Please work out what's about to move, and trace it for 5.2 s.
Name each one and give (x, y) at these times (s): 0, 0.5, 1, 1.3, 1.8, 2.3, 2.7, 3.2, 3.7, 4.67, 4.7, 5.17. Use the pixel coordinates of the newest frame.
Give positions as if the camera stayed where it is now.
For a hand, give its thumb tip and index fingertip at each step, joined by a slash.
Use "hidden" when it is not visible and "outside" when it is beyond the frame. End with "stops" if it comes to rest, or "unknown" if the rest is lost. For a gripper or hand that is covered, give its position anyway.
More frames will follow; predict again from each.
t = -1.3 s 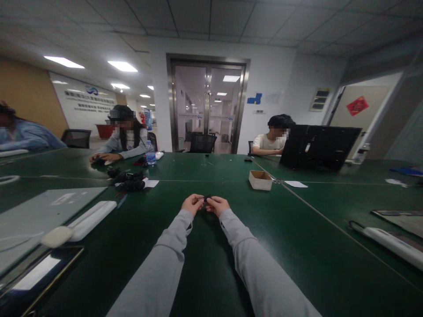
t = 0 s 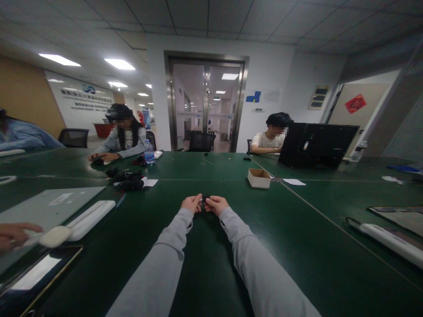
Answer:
left hand: (202, 194)/(201, 205) (203, 197)/(202, 203) (203, 196)/(200, 193) (204, 197)/(201, 193) (201, 195)/(202, 194) (202, 196)/(203, 194) (203, 196)/(205, 194) (202, 196)/(205, 194) (203, 197)/(205, 194) (203, 198)/(206, 196) stops

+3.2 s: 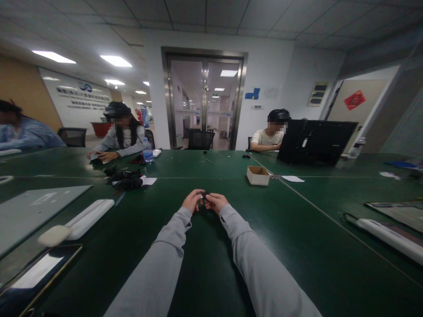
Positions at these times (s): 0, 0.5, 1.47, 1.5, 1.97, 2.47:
left hand: (202, 194)/(204, 192) (203, 194)/(204, 192) (202, 196)/(205, 193) (202, 195)/(205, 193) (204, 195)/(203, 195) (209, 206)/(204, 207)
right hand: (205, 196)/(207, 198) (205, 196)/(207, 197) (205, 196)/(207, 197) (205, 196)/(207, 197) (205, 196)/(207, 193) (207, 211)/(204, 201)

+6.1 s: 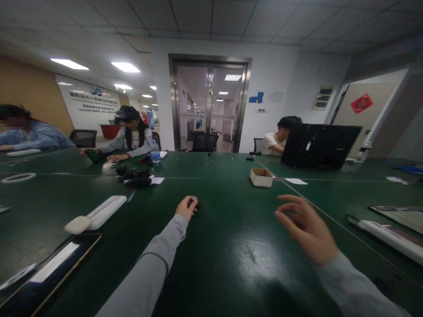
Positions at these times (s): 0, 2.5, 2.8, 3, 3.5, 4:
small black device with silver part: (192, 203) (209, 197) (209, 198) (210, 198) (204, 199) (205, 199)
right hand: (264, 214)/(264, 201) (210, 195)/(212, 196) (211, 195)/(211, 196) (208, 194)/(208, 196) stops

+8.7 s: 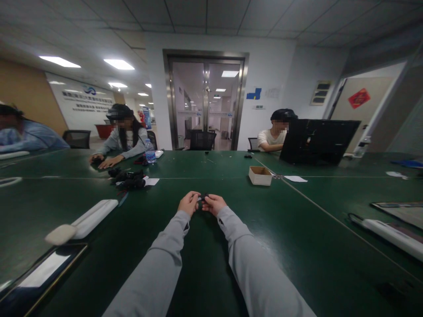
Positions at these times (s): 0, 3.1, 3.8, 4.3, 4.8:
small black device with silver part: (202, 200) (213, 196) (211, 197) (206, 197) (204, 193)

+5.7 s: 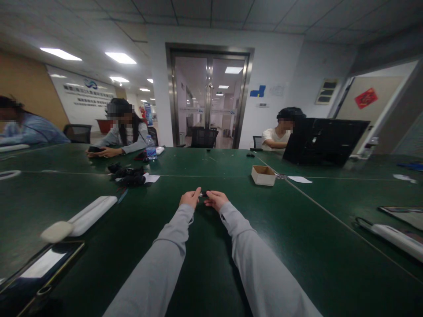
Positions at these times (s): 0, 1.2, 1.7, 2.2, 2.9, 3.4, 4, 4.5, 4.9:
left hand: (200, 189)/(198, 201) (202, 191)/(202, 188) stops

